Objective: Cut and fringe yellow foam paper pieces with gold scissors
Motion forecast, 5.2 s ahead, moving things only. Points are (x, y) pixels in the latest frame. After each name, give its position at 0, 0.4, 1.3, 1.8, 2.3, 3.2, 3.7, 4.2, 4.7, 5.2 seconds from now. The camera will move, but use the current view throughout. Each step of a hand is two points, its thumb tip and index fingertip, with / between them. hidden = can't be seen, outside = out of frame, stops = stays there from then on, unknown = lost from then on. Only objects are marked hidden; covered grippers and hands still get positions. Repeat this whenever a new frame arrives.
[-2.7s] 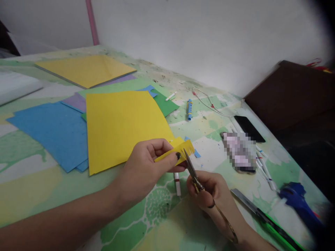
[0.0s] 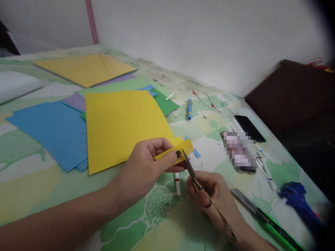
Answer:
right hand: (186, 197)/(199, 200) (186, 196)/(198, 200) (181, 192)/(198, 203) (178, 193)/(197, 202) (178, 193)/(198, 202) (186, 197)/(198, 202) (183, 192)/(196, 201) (179, 192)/(198, 202) (183, 195)/(197, 199) (185, 196)/(197, 199)

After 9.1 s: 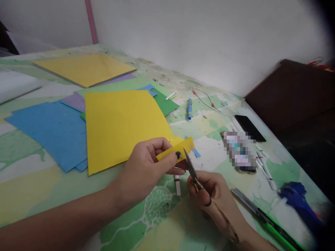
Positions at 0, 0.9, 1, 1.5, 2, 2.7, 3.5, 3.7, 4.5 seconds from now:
right hand: (188, 197)/(198, 200) (188, 192)/(198, 199) (189, 192)/(197, 200) (183, 191)/(200, 200) (178, 194)/(199, 202) (185, 197)/(198, 200) (178, 193)/(199, 202) (179, 194)/(199, 204) (187, 198)/(200, 201)

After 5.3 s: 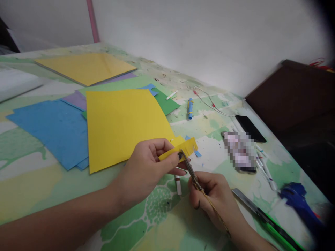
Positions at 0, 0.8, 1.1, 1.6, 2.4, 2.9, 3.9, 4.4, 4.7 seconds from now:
left hand: (187, 153)/(181, 161) (187, 151)/(186, 157) (185, 148)/(184, 155) (185, 147)/(180, 153) (183, 148)/(180, 158) (185, 153)/(183, 163) stops
right hand: (179, 193)/(198, 203) (188, 194)/(198, 199) (191, 191)/(199, 197) (196, 191)/(202, 198) (194, 187)/(203, 197) (196, 188)/(201, 199) (190, 189)/(200, 200) (182, 192)/(200, 200) (187, 191)/(202, 199)

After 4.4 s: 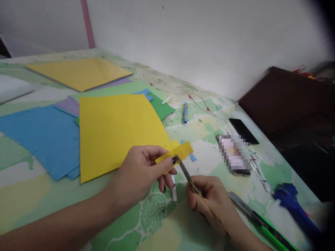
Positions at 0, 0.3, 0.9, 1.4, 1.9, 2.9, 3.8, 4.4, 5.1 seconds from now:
left hand: (178, 160)/(177, 168) (179, 161)/(177, 169) (178, 161)/(178, 169) (179, 161)/(178, 169) (180, 161)/(179, 169) (178, 162)/(177, 174) stops
right hand: (176, 199)/(195, 206) (181, 197)/(197, 205) (176, 198)/(195, 205) (176, 197)/(194, 207) (177, 196)/(195, 206) (186, 198)/(196, 206) (176, 198)/(196, 207) (183, 201)/(196, 206) (179, 198)/(196, 207)

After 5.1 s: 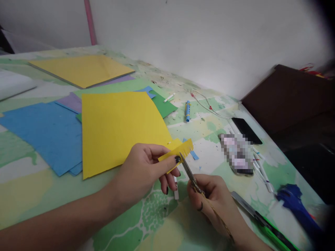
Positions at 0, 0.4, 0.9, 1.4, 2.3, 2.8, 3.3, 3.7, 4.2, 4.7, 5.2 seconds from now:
right hand: (181, 196)/(199, 206) (178, 197)/(198, 206) (179, 198)/(199, 207) (191, 200)/(197, 204) (179, 197)/(198, 205) (181, 198)/(199, 205) (186, 199)/(199, 204) (182, 199)/(199, 205) (178, 197)/(199, 206) (179, 197)/(199, 205) (186, 198)/(199, 204)

